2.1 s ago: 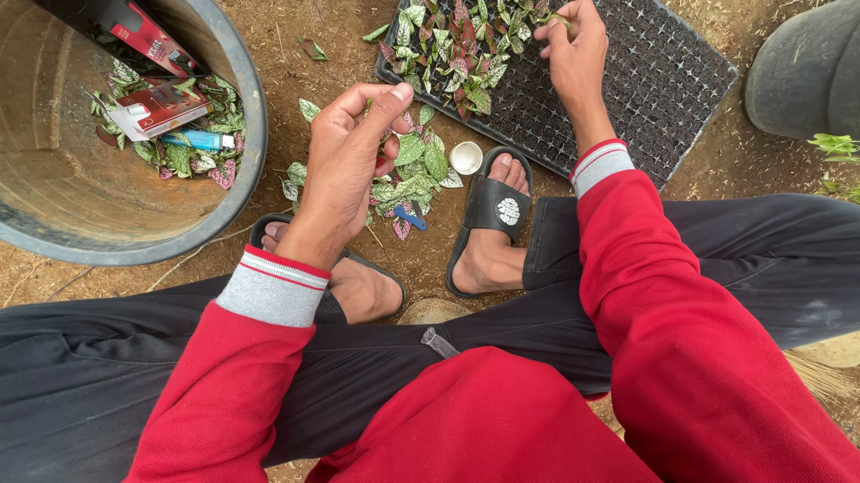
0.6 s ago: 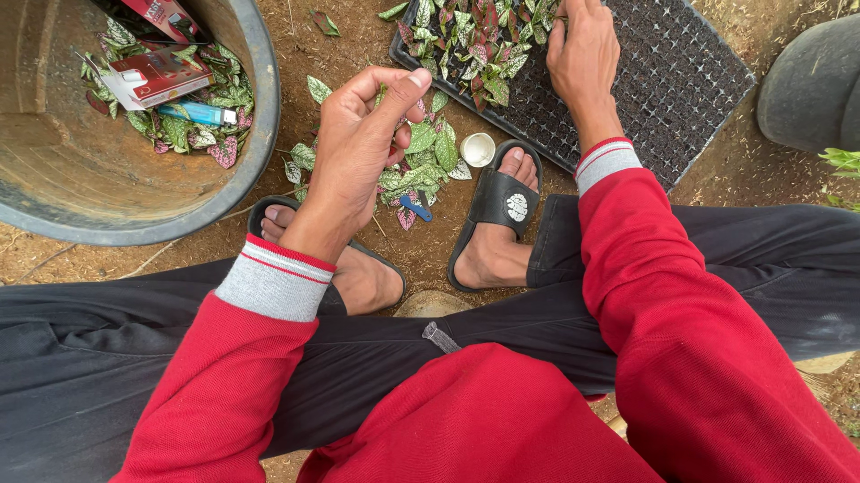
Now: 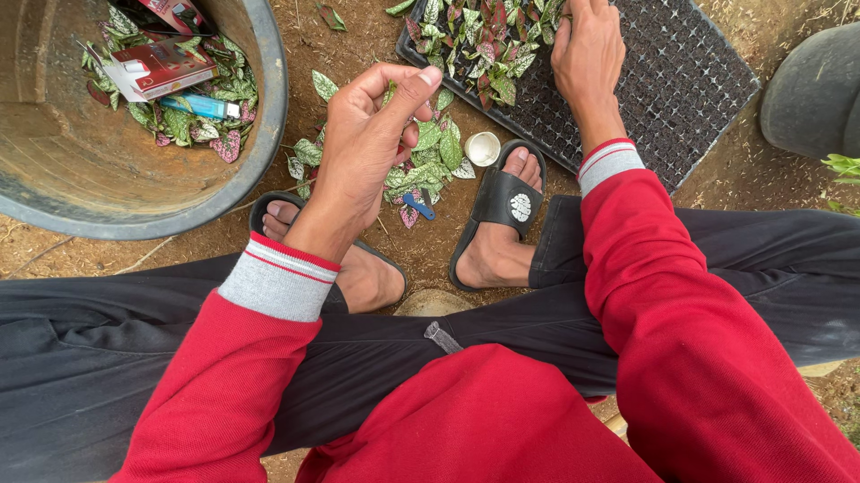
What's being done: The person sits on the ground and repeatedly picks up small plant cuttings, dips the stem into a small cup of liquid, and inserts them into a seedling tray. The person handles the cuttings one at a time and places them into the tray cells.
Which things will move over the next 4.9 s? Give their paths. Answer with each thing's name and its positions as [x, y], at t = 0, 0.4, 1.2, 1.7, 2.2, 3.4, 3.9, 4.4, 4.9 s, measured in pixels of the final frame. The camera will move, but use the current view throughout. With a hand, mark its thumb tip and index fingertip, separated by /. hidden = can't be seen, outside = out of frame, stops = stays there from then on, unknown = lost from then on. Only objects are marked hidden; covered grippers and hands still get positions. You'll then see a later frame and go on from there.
green speckled cutting: hidden hidden [440, 99] [441, 113] [445, 102] [465, 98] [465, 89] [474, 86] [502, 136]
handful of leafy cuttings: [392, 97] [393, 97] [419, 118] [417, 139] [418, 129] hidden hidden hidden hidden
left hand: [432, 78]/[433, 88] [432, 79]/[433, 91] [425, 61]/[460, 90] [418, 65]/[465, 98] [430, 77]/[441, 96] [446, 86]/[454, 92] [444, 79]/[450, 85] [449, 78]/[457, 84] [469, 66]/[476, 88]
right hand: [569, 22]/[570, 14] [567, 23]/[568, 15] [513, 60]/[511, 44] [427, 125]/[438, 98] [450, 95]/[454, 85] [451, 106]/[453, 69] [460, 96]/[452, 82] [481, 91]/[477, 91] [511, 138]/[510, 130]

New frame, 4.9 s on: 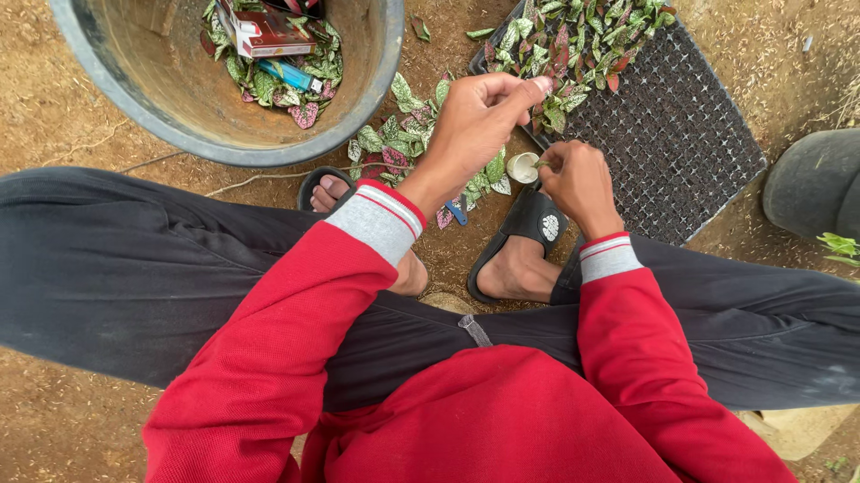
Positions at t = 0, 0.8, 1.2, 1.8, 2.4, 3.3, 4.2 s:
green speckled cutting: [537, 165] [527, 163] [527, 163] [526, 164] [597, 135] [614, 91] [621, 96]
right hand: [545, 168]/[546, 161] [533, 172]/[533, 163] [534, 171]/[532, 164] [532, 174]/[532, 164] [590, 139]/[595, 135] [611, 88]/[612, 88] [623, 101]/[620, 93]

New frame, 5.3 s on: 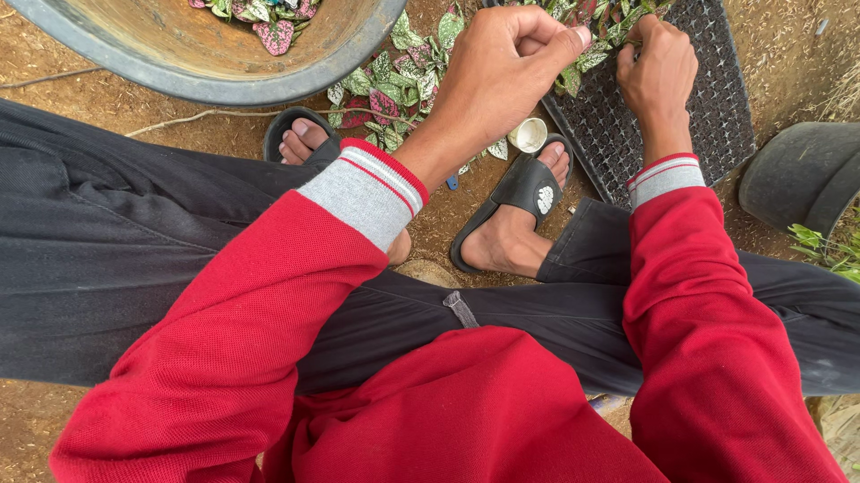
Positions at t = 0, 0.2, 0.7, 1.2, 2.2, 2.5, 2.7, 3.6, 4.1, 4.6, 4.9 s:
green and pink cutting: hidden hidden hidden hidden [568, 75] [565, 73] [559, 70] [567, 102] [567, 102] [569, 98] [570, 94]
left hand: [583, 37]/[570, 55] [581, 36]/[568, 54] [581, 41]/[569, 59] [563, 28]/[569, 59] [532, 27]/[532, 57] [551, 64]/[545, 71] [545, 62]/[543, 72] [545, 102]/[536, 116] [547, 98]/[542, 114] [551, 95]/[549, 107] [551, 92]/[546, 108]
right hand: [634, 45]/[635, 41] [631, 43]/[632, 40] [631, 50]/[631, 35] [666, 21]/[667, 16] [573, 83]/[583, 87] [572, 85]/[582, 88] [566, 84]/[580, 82] [557, 123]/[563, 90] [553, 117]/[564, 95] [558, 110]/[570, 96] [565, 109]/[572, 95]

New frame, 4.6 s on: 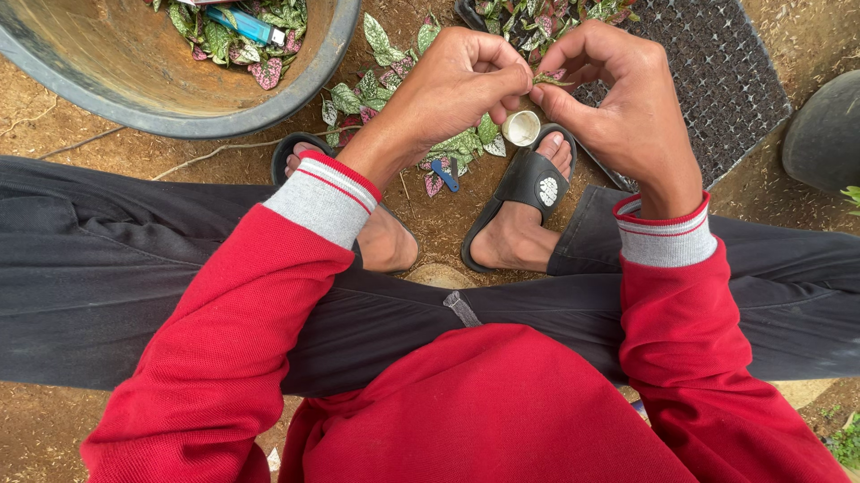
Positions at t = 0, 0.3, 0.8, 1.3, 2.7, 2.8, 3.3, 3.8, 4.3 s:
green and pink cutting: [548, 78] [549, 74] [560, 66] [545, 125] [601, 76] [606, 69] [607, 59] [619, 33] [616, 30]
left hand: [528, 78]/[530, 91] [529, 75]/[528, 92] [534, 61]/[531, 83] [536, 30]/[532, 58] [531, 34]/[526, 55] stops
right hand: [540, 92]/[550, 76] [546, 91]/[552, 75] [565, 84]/[574, 71] [545, 131]/[547, 119] [598, 80]/[604, 79] [604, 72]/[609, 70] [607, 61]/[611, 61] [620, 38]/[627, 35] [620, 34]/[624, 30]

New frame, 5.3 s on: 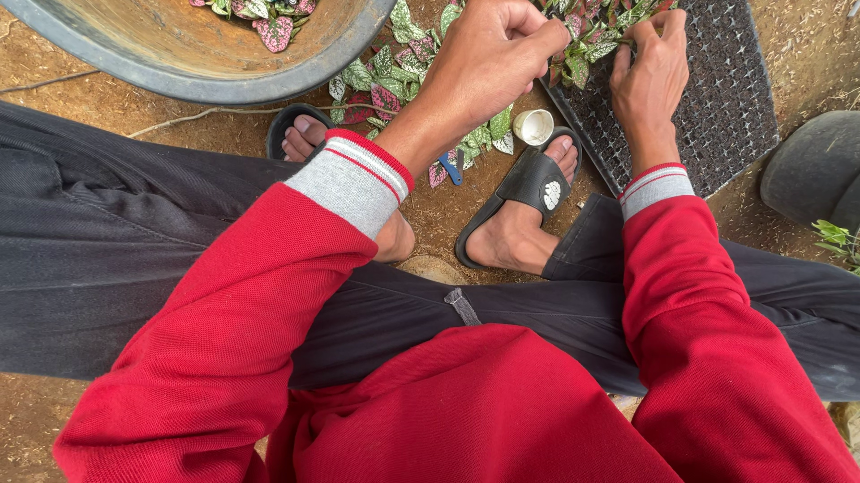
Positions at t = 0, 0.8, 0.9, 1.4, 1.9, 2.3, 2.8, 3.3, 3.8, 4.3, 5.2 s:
small light green cutting: hidden hidden hidden [513, 61] [523, 46] [523, 49] [499, 45] [495, 39] [498, 55] [531, 44] [505, 51]
left hand: [563, 31]/[549, 57] [551, 16]/[547, 44] [545, 3]/[546, 34] outside/[546, 15] [521, 7]/[537, 19] [517, 23]/[521, 35] [489, 27]/[495, 35] [478, 25]/[485, 33] [490, 40]/[495, 42] [516, 38]/[522, 44] [507, 9]/[506, 28]
right hand: [630, 49]/[632, 44] [622, 55]/[636, 27] [623, 48]/[640, 19] [516, 86]/[532, 60] [528, 58]/[527, 58] [533, 57]/[529, 58] [493, 69]/[515, 51] [500, 59]/[509, 53] [511, 58]/[516, 54] [538, 54]/[534, 54] [449, 140]/[460, 129]

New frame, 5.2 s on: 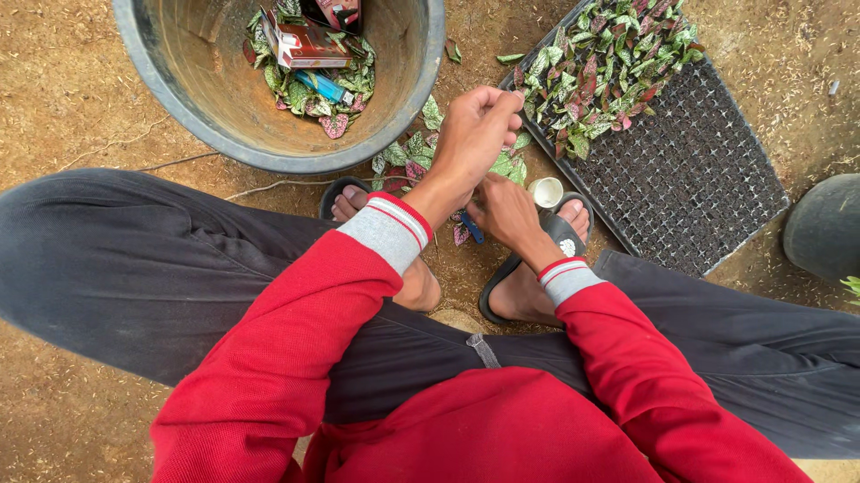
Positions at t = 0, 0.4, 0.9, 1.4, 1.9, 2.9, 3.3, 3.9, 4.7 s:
small light green cutting: [518, 129] [510, 132] [531, 117] [534, 118] [546, 127] [549, 137] [547, 140] [546, 188] [543, 189]
left hand: [517, 98]/[518, 112] [502, 108]/[497, 112] [524, 112]/[520, 129] [525, 119]/[526, 130] [534, 126]/[535, 141] [536, 137]/[535, 154] [532, 136]/[529, 158] [540, 127]/[532, 140] [542, 133]/[531, 144]
right hand: [473, 204]/[482, 195] [516, 141]/[513, 143] [536, 123]/[534, 125] [538, 133]/[539, 101] [545, 141]/[539, 119] [550, 147]/[548, 136] [551, 148]/[549, 143] [554, 193]/[554, 186] [548, 195]/[547, 186]

